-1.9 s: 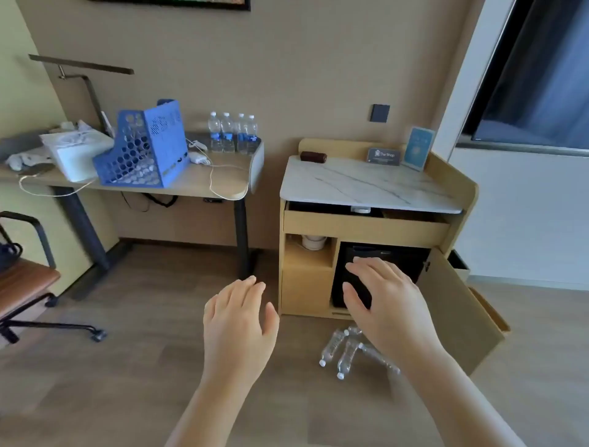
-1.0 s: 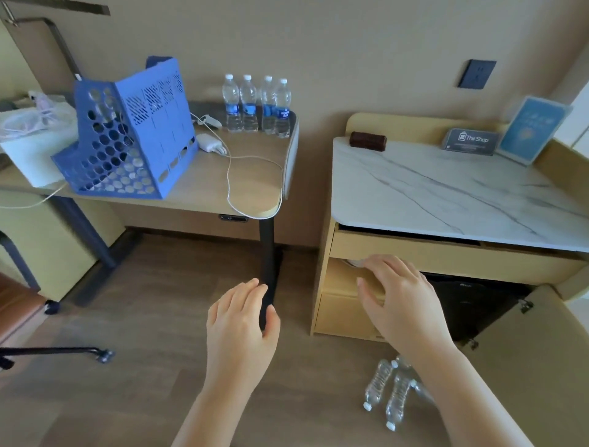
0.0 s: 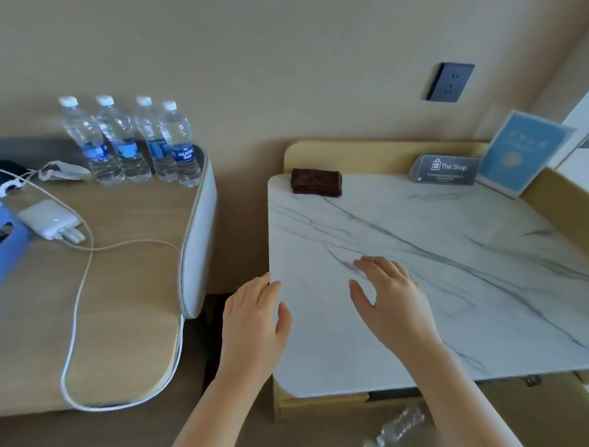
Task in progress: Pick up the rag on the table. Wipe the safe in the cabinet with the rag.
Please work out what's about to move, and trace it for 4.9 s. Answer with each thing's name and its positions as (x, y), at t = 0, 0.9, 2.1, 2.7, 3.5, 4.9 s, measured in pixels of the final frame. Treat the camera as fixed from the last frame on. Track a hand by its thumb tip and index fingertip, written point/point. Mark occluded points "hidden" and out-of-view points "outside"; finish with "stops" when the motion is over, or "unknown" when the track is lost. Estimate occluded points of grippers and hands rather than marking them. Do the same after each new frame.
dark brown rag: (316, 182) (316, 182) (314, 181) (331, 209) (392, 264) (392, 282)
left hand: (281, 308)/(278, 289) (292, 225)/(292, 215) (286, 217)/(289, 212) (293, 228)/(294, 222) (344, 257)/(345, 245) (349, 267)/(350, 257)
right hand: (355, 281)/(357, 266) (311, 200)/(316, 184) (316, 187)/(315, 179) (339, 203)/(336, 198) (414, 258)/(408, 252) (394, 268)/(408, 258)

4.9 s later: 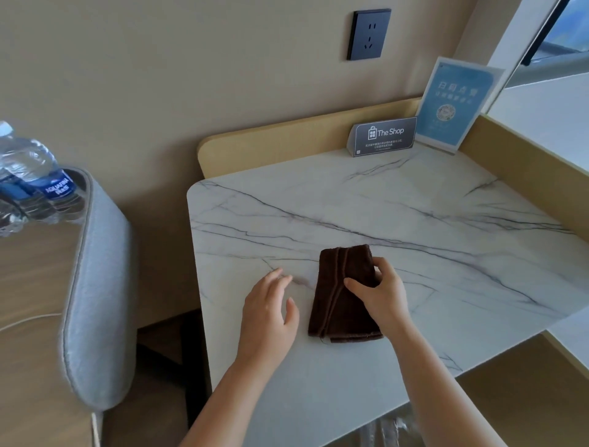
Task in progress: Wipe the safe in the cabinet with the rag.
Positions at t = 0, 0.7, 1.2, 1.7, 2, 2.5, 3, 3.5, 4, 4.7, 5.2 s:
dark brown rag: (345, 294) outside outside outside outside outside (454, 405) (415, 379) (427, 367) (437, 350) (426, 356)
left hand: (290, 297)/(291, 279) outside outside outside outside outside (382, 398)/(372, 382) (367, 369)/(349, 367) (377, 363)/(355, 369) (379, 363)/(360, 368) (379, 365)/(363, 369)
right hand: (344, 278)/(357, 263) outside outside outside outside outside (448, 394)/(458, 382) (412, 370)/(423, 364) (429, 358)/(441, 355) (422, 349)/(436, 345) (418, 356)/(425, 344)

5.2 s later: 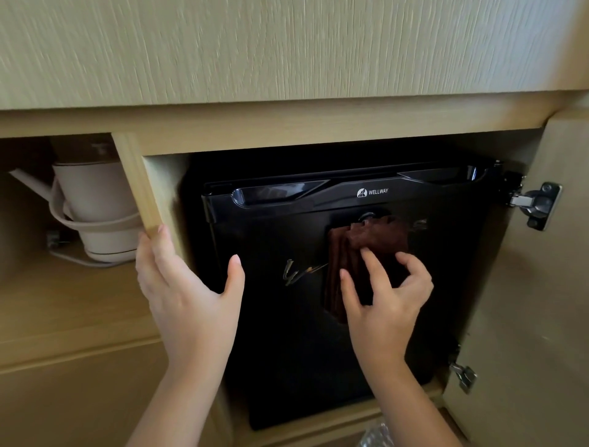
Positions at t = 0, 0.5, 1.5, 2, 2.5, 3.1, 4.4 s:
dark brown rag: (363, 261) (362, 261) (300, 280) (369, 273) (292, 296) (271, 310) (295, 297)
left hand: (234, 260)/(166, 226) (234, 261)/(159, 225) (218, 277)/(148, 233) (230, 283)/(151, 240) (221, 286)/(149, 238) (221, 282)/(150, 237) (218, 279)/(148, 237)
right hand: (347, 269)/(367, 250) (344, 267)/(383, 244) (277, 284)/(301, 255) (352, 273)/(378, 245) (280, 308)/(274, 276) (256, 321)/(246, 293) (295, 301)/(288, 269)

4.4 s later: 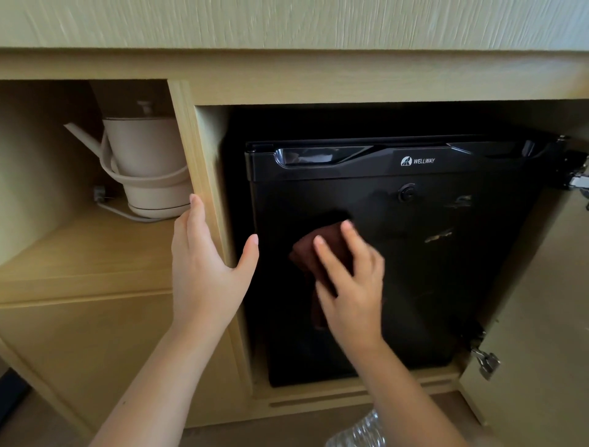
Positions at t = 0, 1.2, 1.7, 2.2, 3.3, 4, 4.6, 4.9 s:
dark brown rag: (327, 262) (350, 233) (397, 235) (329, 270) (506, 232) (500, 220) (499, 237) (403, 241)
left hand: (255, 236)/(192, 190) (256, 238)/(193, 187) (249, 235)/(194, 186) (241, 230)/(190, 187) (334, 243)/(288, 191) (341, 239)/(287, 191) (336, 243)/(287, 191) (338, 244)/(287, 192)
right hand: (326, 267)/(322, 234) (339, 240)/(355, 200) (379, 238)/(411, 202) (329, 279)/(323, 246) (497, 226)/(537, 194) (492, 216)/(523, 180) (491, 232)/(519, 199) (403, 250)/(409, 210)

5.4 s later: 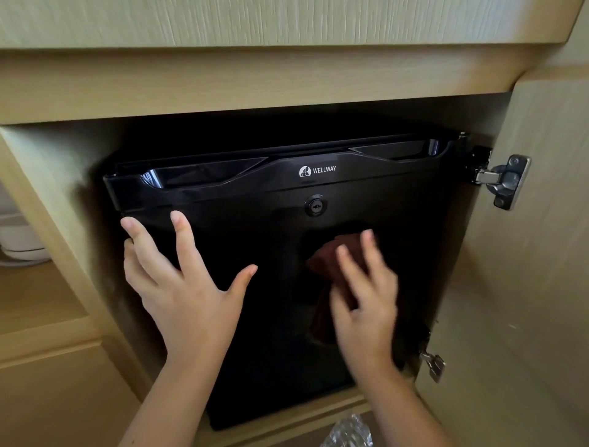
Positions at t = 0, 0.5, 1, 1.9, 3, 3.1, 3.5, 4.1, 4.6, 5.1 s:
dark brown rag: (337, 275) (373, 270) (374, 271) (270, 325) (331, 241) (311, 239) (249, 252) (269, 254) (320, 289) (369, 309)
left hand: (252, 263)/(175, 217) (249, 265)/(174, 217) (248, 264)/(176, 216) (249, 262)/(174, 215) (250, 269)/(178, 216) (247, 269)/(177, 215) (223, 273)/(174, 224) (207, 280)/(169, 228) (209, 290)/(163, 247) (218, 305)/(165, 265)
right hand: (337, 282)/(343, 242) (367, 272)/(385, 237) (367, 274)/(383, 240) (272, 336)/(261, 302) (326, 247)/(345, 205) (310, 244)/(325, 201) (254, 258)/(255, 216) (276, 264)/(273, 216) (317, 295)/(322, 255) (364, 307)/(385, 280)

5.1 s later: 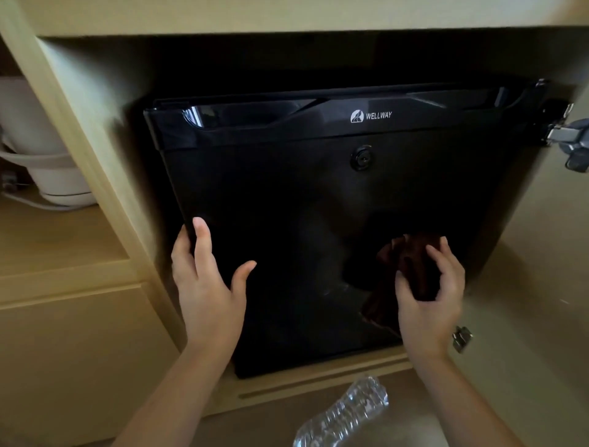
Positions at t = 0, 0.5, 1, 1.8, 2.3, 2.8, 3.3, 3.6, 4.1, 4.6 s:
dark brown rag: (405, 275) (387, 277) (298, 334) (317, 334) (273, 371) (292, 345) (355, 296) (307, 333) (329, 248) (370, 242)
left hand: (251, 260)/(203, 213) (266, 275)/(218, 226) (273, 277)/(221, 228) (272, 279)/(212, 231) (270, 278)/(213, 229) (267, 278)/(215, 230) (266, 279)/(212, 230) (263, 280)/(210, 230) (256, 256)/(197, 206) (244, 255)/(195, 207)
right hand: (399, 272)/(425, 246) (363, 269)/(412, 251) (291, 336)/(304, 306) (311, 330)/(325, 300) (264, 364)/(273, 333) (285, 339)/(302, 312) (348, 292)/(373, 268) (302, 324)/(313, 295) (325, 257)/(333, 220) (361, 244)/(379, 208)

